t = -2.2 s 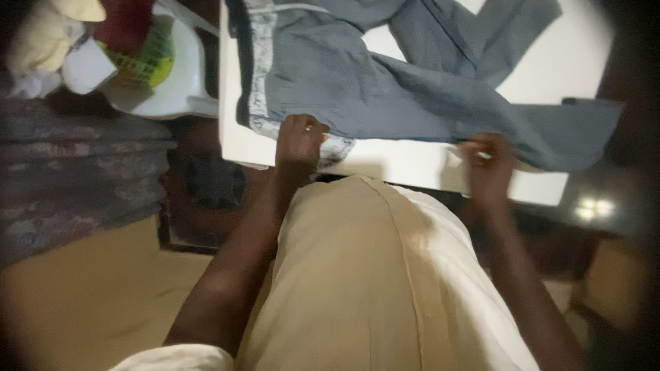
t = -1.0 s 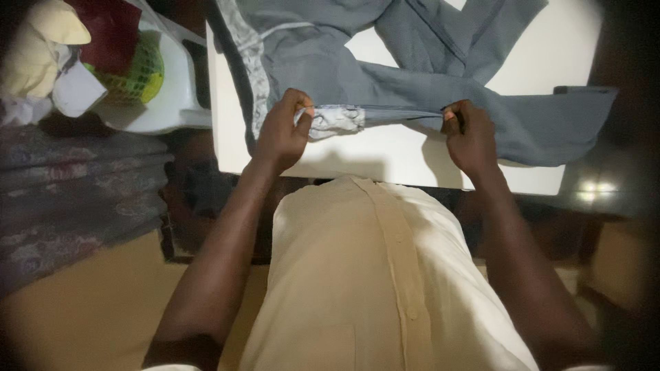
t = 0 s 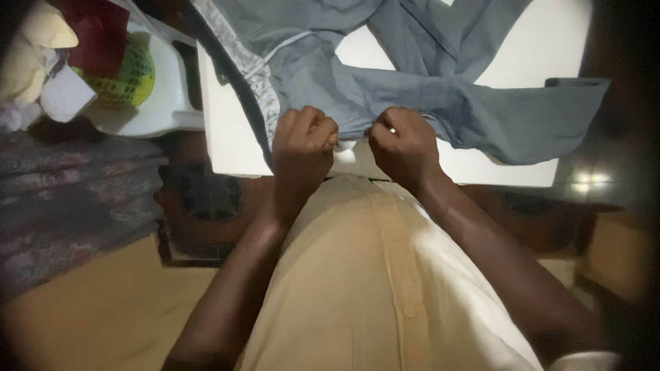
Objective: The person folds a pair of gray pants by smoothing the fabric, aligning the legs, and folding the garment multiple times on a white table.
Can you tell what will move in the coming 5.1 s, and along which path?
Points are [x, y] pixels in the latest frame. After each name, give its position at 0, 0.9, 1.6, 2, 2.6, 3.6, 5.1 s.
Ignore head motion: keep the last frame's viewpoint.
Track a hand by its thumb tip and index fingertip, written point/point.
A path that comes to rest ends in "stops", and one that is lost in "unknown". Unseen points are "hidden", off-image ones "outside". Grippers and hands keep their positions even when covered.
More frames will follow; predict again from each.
gray pants: [397, 88] [397, 95] [394, 85] [410, 83] [418, 84] [423, 91] [415, 93]
left hand: [331, 125]/[331, 128] [318, 151]/[294, 125] [323, 126]/[321, 121] [370, 140]/[359, 139] [360, 129]/[365, 124] [367, 135]/[371, 142] [341, 119]/[325, 141]
right hand: [371, 129]/[381, 136] [418, 122]/[422, 120] [408, 124]/[430, 111] [386, 115]/[382, 130] [391, 126]/[387, 132] [398, 128]/[391, 138] [405, 120]/[402, 130]

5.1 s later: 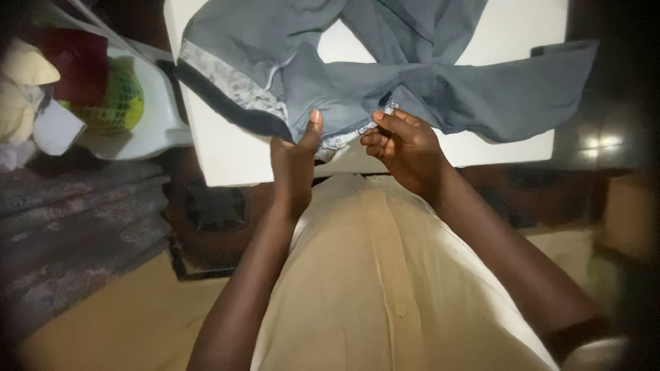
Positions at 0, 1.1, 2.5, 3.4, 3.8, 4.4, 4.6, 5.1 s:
gray pants: [387, 82] [385, 81] [385, 91] [353, 117] [344, 122] [331, 126] [308, 126] [297, 126]
left hand: [317, 119]/[307, 143] [335, 123]/[339, 112] [228, 108]/[234, 108] [149, 143]/[137, 145] [315, 106]/[320, 98] [313, 121]/[298, 120] [259, 138]/[238, 132] [252, 132]/[248, 113]
right hand: [380, 112]/[379, 122] [369, 122]/[365, 129] [456, 103]/[452, 96] [471, 141]/[484, 146] [455, 144]/[456, 148] [430, 172]/[428, 179] [454, 151]/[455, 162] [450, 92]/[448, 59]

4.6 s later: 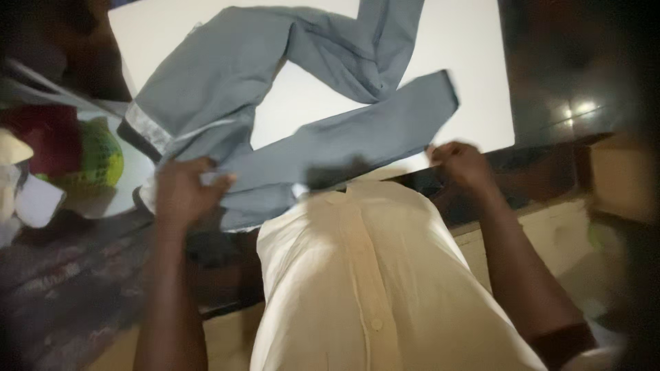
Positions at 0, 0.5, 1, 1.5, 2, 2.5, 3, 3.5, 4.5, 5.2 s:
gray pants: [284, 155] [274, 156] [282, 126] [288, 87] [296, 131] [298, 123] [300, 132] [298, 133] [318, 155] [325, 156]
left hand: [237, 178]/[216, 175] [231, 171]/[223, 154] [189, 150]/[185, 144] [187, 153]/[182, 151] [284, 189]/[287, 176] [295, 182]/[292, 164] [292, 178]/[293, 171] [272, 151]/[240, 126] [291, 190]/[244, 138] [267, 177]/[260, 170]
right hand: [434, 150]/[438, 161] [418, 95]/[409, 63] [472, 80]/[476, 79] [506, 82]/[505, 77] [426, 142]/[426, 139] [405, 147]/[414, 136] [414, 155]/[423, 150] [439, 125]/[461, 116] [570, 96]/[571, 101] [524, 147]/[528, 139]

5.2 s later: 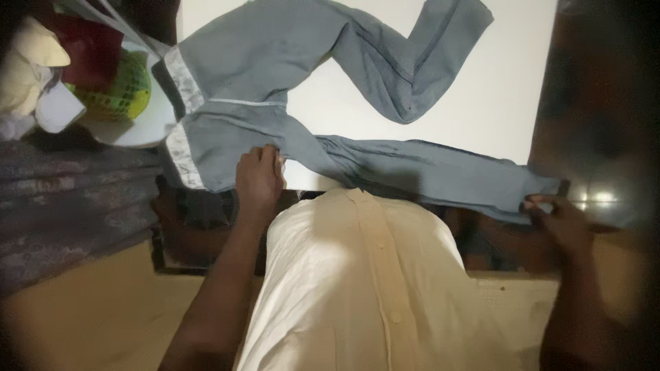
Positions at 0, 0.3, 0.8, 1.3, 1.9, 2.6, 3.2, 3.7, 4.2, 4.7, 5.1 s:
gray pants: [340, 155] [345, 155] [348, 143] [338, 142] [336, 154] [321, 147] [336, 88] [334, 111] [328, 116] [316, 107] [317, 108]
left hand: [280, 156]/[276, 147] [268, 167]/[276, 152] [260, 168]/[279, 130] [270, 184]/[265, 172] [177, 158]/[182, 152] [87, 97]/[85, 89] [255, 127]/[266, 153] [233, 147]/[234, 145] [301, 142]/[295, 128] [326, 151]/[342, 98] [321, 132]/[349, 86]
right hand: [524, 206]/[529, 200] [563, 225]/[559, 204] [611, 176]/[618, 165] [586, 183]/[588, 175] [610, 173]/[607, 172] [584, 144]/[574, 148] [512, 123]/[509, 136] [517, 162]/[520, 172] [483, 153]/[483, 160] [372, 173]/[399, 112] [359, 146]/[355, 118]

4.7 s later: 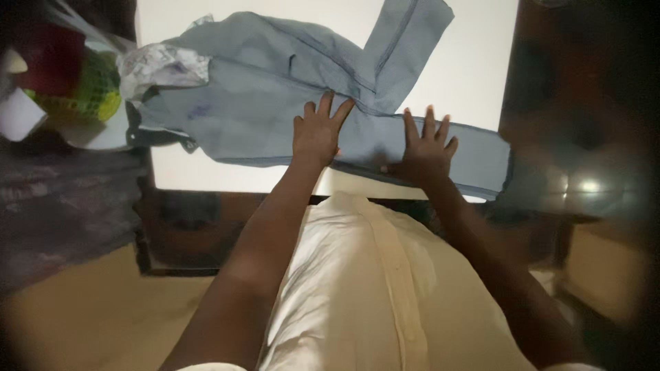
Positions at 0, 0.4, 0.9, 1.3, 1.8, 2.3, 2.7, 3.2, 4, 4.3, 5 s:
gray pants: [325, 108] [325, 109] [327, 104] [325, 104] [325, 112] [323, 112] [320, 109] [314, 118] [313, 112] [325, 134] [319, 128]
left hand: [336, 153]/[352, 99] [330, 134]/[359, 86] [332, 140]/[358, 102] [333, 141]/[358, 98] [330, 149]/[360, 96] [335, 156]/[354, 99] [275, 161]/[251, 130] [209, 144]/[204, 148] [151, 134]/[154, 135] [133, 154]/[127, 155] [160, 88]/[159, 83]
right hand: [382, 174]/[410, 111] [370, 147]/[365, 119] [359, 151]/[370, 103] [357, 159]/[385, 105] [439, 140]/[481, 120] [377, 163]/[406, 123] [377, 164]/[411, 115] [380, 168]/[417, 117] [378, 170]/[411, 133] stops

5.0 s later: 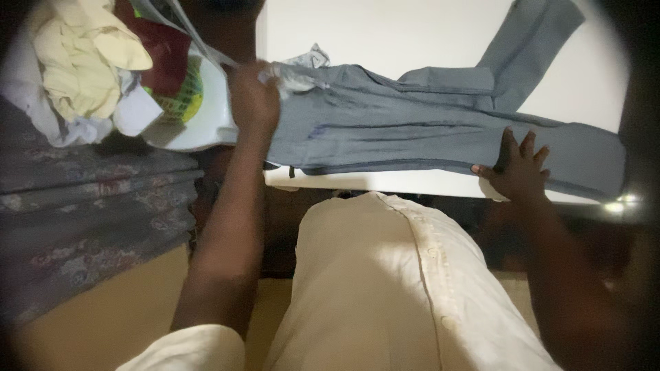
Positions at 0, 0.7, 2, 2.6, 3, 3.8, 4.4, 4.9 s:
gray pants: [423, 126] [427, 130] [435, 130] [438, 131] stops
left hand: [276, 78]/[274, 73] [342, 116]/[327, 76] [367, 72]/[354, 79] [426, 147]/[439, 90] [404, 171]/[427, 99] [413, 173]/[427, 101] [416, 174]/[430, 101] [394, 181]/[418, 159]
right hand: [471, 171]/[510, 131] [471, 172]/[511, 132] [471, 171]/[510, 133] [470, 174]/[507, 135] [471, 156]/[491, 134] [442, 179]/[464, 104] [573, 178]/[608, 164] [499, 178]/[532, 151]

